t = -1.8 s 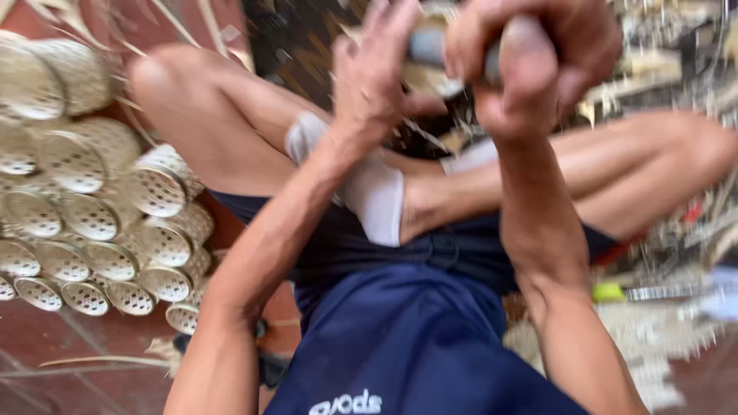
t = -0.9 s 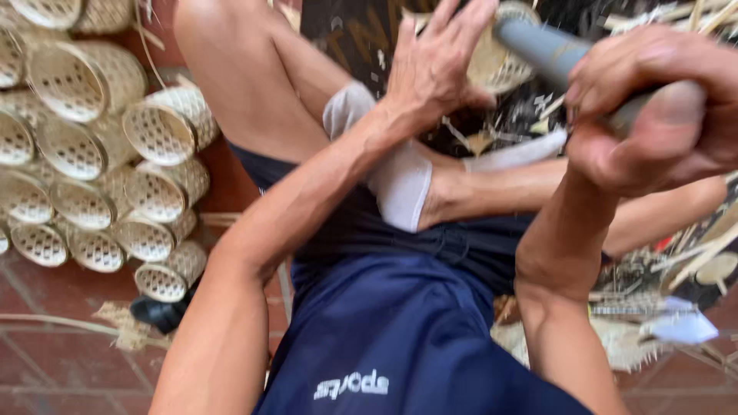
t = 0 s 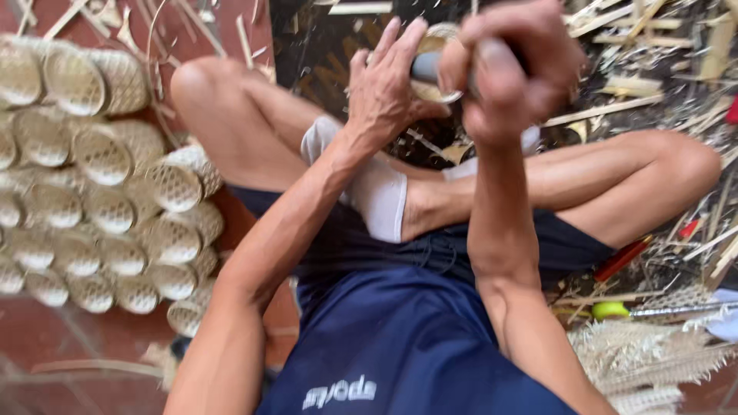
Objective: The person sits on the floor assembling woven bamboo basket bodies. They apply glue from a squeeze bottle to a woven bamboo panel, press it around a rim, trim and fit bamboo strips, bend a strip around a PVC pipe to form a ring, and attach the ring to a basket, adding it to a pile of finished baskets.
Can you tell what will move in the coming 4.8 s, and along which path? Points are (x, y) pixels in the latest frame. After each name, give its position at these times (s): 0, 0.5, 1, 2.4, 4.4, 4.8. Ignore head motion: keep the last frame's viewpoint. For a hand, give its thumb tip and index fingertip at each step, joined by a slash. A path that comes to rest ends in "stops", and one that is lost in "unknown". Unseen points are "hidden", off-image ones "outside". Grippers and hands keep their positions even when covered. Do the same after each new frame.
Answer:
woven bamboo basket: (436, 63) (443, 58) (432, 40) (422, 63) (490, 146) (518, 136)
gray PVC pipe: (450, 69) (505, 80) (603, 14) (519, 35) stops
left hand: (443, 113)/(420, 24) (444, 113)/(420, 18) (348, 40)/(418, 28) (345, 78)/(416, 71) (478, 176)/(491, 128) (503, 198)/(486, 95)
right hand: (502, 36)/(480, 40) (586, 30)/(552, 24) outside (521, 55)/(526, 47) unknown

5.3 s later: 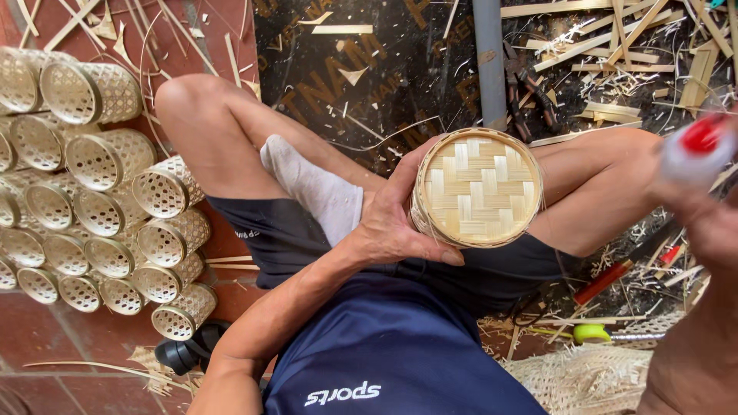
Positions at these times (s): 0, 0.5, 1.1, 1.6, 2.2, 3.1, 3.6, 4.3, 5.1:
woven bamboo basket: (475, 190) (458, 220) (438, 254) (432, 262) (420, 270) (419, 227) (366, 213) (388, 230) (416, 252)
glue bottle with red cap: (695, 156) (574, 239) (568, 251) (544, 274) (455, 278) (554, 273) (497, 279) (530, 238) (513, 218)
left hand: (454, 262)/(442, 142) (434, 299)/(422, 176) (357, 263)/(437, 209) (364, 236)/(418, 215) (409, 275)/(476, 274) (354, 217)/(410, 178) (282, 236)/(357, 161) (315, 194)/(395, 179) (363, 184)/(406, 204)
right hand: (655, 174)/(673, 136) (546, 245)/(571, 188) (556, 278)/(559, 211) (526, 292)/(539, 228) (440, 291)/(398, 235) (553, 303)/(543, 248) (506, 302)/(483, 256) (507, 248)/(465, 206) (503, 247)/(493, 182)

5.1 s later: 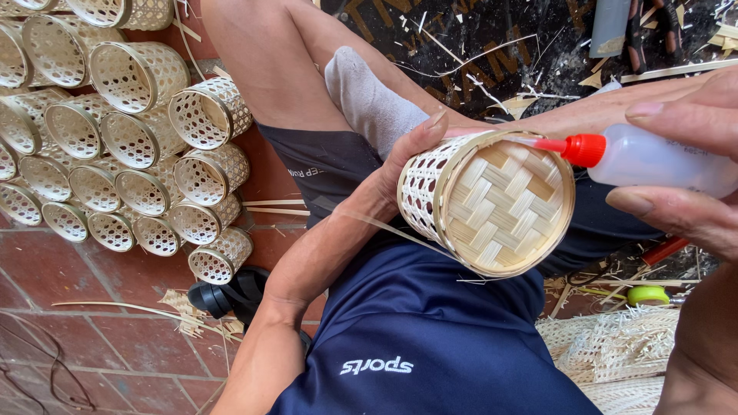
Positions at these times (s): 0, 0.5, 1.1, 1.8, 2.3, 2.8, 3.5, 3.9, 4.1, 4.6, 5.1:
woven bamboo basket: (487, 203) (483, 210) outside outside (548, 22) (572, 119) (541, 226) (548, 254) stops
glue bottle with red cap: (652, 159) (660, 181) outside (632, 5) (718, 21) outside (575, 238) (546, 238) (542, 238) (567, 255) (552, 259)
left hand: (435, 120)/(482, 146) (437, 125)/(497, 149) outside (466, 9)/outside (533, 78)/outside (539, 144)/(521, 39) (512, 266)/(545, 142) (524, 310)/(577, 178) (524, 321)/(575, 183) (522, 316)/(586, 179) (521, 312)/(594, 202)
right hand: (623, 196)/(636, 110) (639, 201)/(646, 130) outside (626, 32)/(624, 2) (727, 50)/outside outside/(730, 122) (567, 267)/(587, 214) (586, 274)/(569, 209) (581, 267)/(574, 218) (570, 282)/(577, 231) (569, 286)/(570, 231)

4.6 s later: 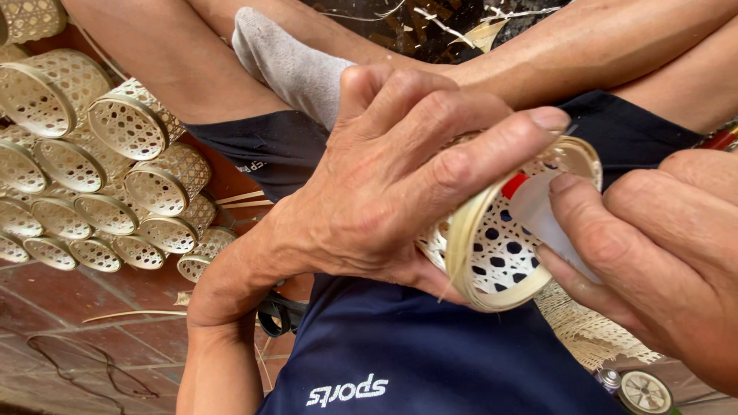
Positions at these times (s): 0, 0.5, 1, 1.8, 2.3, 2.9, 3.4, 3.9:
woven bamboo basket: (505, 219) (504, 227) (504, 144) (528, 160) (530, 164) outside outside outside
glue bottle with red cap: (548, 213) (530, 220) (565, 196) (541, 200) (515, 188) outside outside hidden
left hand: (485, 311)/(544, 121) (481, 308)/(559, 152) (474, 192)/(508, 175) (490, 184)/(467, 177) (495, 182)/(464, 158) outside outside outside
right hand: (556, 243)/(556, 183) (557, 247)/(548, 184) (582, 256)/(542, 176) (527, 221)/(493, 152) (537, 254)/(510, 181) outside outside unknown

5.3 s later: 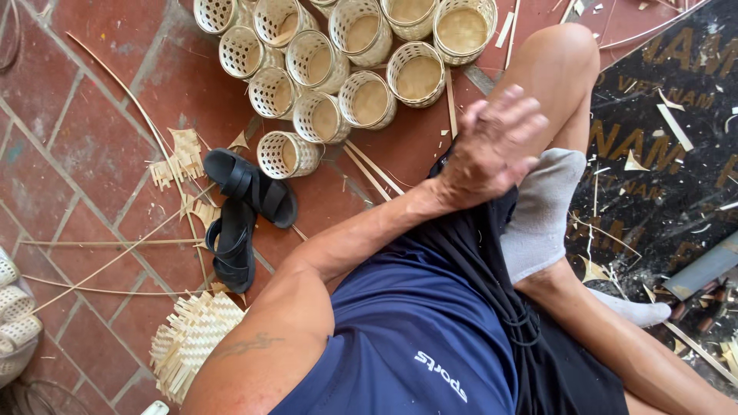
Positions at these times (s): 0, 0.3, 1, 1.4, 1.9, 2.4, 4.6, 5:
left hand: (533, 160)/(539, 119) (582, 203)/(605, 179) (561, 117)/(571, 79) (596, 177)/(603, 157) (578, 179)/(593, 156) (274, 136)/(256, 122) (236, 54)/(236, 42) (516, 155)/(523, 146)
right hand: (515, 222)/(533, 216) (620, 293)/(644, 292) (602, 265)/(610, 272) (608, 259)/(615, 267) (612, 264)/(617, 261) (484, 98)/(497, 77) (634, 198)/(637, 187) (638, 229)/(649, 221)

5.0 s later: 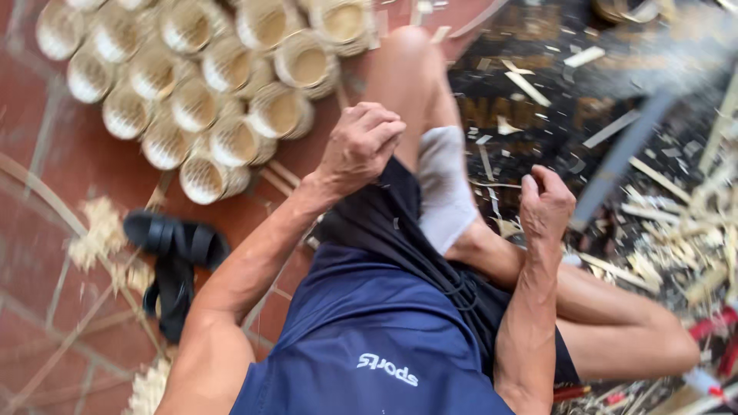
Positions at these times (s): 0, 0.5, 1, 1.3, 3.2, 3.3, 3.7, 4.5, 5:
gray PVC pipe: (620, 159) (620, 159) (708, 184) (690, 206) stops
bamboo strip ring: hidden hidden hidden hidden hidden hidden (576, 205) (568, 191) (600, 32)
orange spring clamp: hidden hidden hidden hidden hidden outside (598, 199) (640, 234) outside
left hand: (399, 140)/(401, 131) (506, 122)/(512, 114) (492, 170)/(500, 167) (483, 186)/(508, 193) (493, 131)/(483, 126) (504, 131)/(498, 128) (567, 193)/(574, 179) (543, 185)/(544, 185) (602, 66)/(610, 61)
right hand: (531, 176)/(538, 167) (573, 196)/(626, 171) (668, 213)/(722, 212) (619, 211)/(641, 202) unknown

